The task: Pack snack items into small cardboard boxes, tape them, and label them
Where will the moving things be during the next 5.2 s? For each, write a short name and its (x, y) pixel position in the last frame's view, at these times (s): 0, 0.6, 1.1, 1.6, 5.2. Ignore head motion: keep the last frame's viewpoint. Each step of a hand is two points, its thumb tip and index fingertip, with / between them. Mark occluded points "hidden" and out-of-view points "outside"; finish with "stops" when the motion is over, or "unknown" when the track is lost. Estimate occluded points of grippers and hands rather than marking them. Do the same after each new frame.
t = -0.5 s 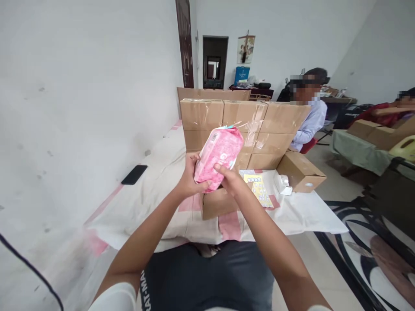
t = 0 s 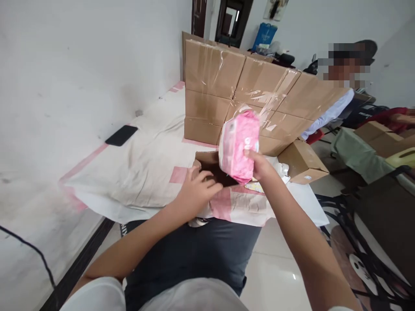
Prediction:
pink snack packet: (219, 157) (212, 174) (207, 174) (224, 172) hidden
left hand: (213, 186)/(221, 186) (193, 180)/(200, 179) (189, 184)/(197, 177) (195, 176)/(200, 163) unknown

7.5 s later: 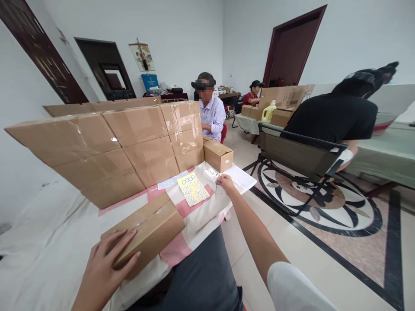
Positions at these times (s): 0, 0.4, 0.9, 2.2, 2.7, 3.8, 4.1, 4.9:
small cardboard box: (145, 232) (145, 231) (110, 259) (135, 239) (137, 238) (141, 233) (141, 237) (137, 246)
strip of clear tape: hidden (213, 180) (169, 214) (133, 224) (133, 222) hidden hidden hidden
left hand: (133, 248)/(136, 232) (133, 245)/(134, 231) (161, 217)/(164, 216) (132, 230)/(123, 234) (131, 221)/(131, 217) (128, 234)/(128, 221) (125, 236)/(130, 220) (119, 241)/(124, 223)
right hand: (218, 171)/(218, 176) (214, 178)/(220, 183) (172, 233)/(185, 234) (145, 220)/(142, 207) (145, 221)/(140, 209) (191, 180)/(190, 179) (180, 188)/(182, 189) (177, 194)/(175, 190)

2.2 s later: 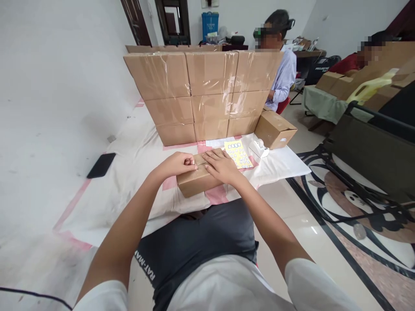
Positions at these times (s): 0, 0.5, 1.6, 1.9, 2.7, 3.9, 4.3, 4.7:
small cardboard box: (200, 175) (199, 175) (198, 173) (197, 176) (193, 181) (197, 176) (194, 179) (197, 178)
small white label sticker: hidden hidden hidden hidden (226, 150) (225, 165) stops
left hand: (197, 168)/(190, 168) (195, 161)/(193, 159) (190, 170)/(190, 161) (188, 170)/(191, 160) (184, 172)/(187, 162) (188, 170)/(190, 160) (186, 171)/(186, 162) (189, 168)/(192, 159)
right hand: (205, 165)/(202, 155) (205, 165)/(201, 156) (239, 147)/(237, 146) (232, 150)/(233, 152) (227, 155)/(226, 151) (227, 167)/(228, 166) stops

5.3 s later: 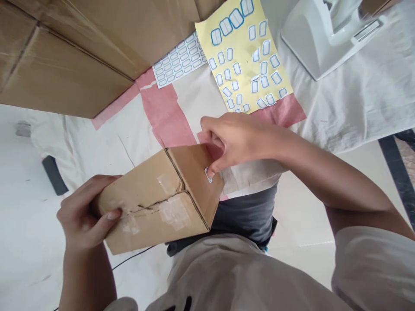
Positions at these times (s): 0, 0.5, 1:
small cardboard box: (159, 200) (146, 215) (278, 197)
left hand: (123, 205)/(119, 180) (123, 200)/(123, 180) (123, 172)/(115, 149)
right hand: (207, 171)/(207, 151) (211, 222)/(181, 154) (313, 245)/(409, 216)

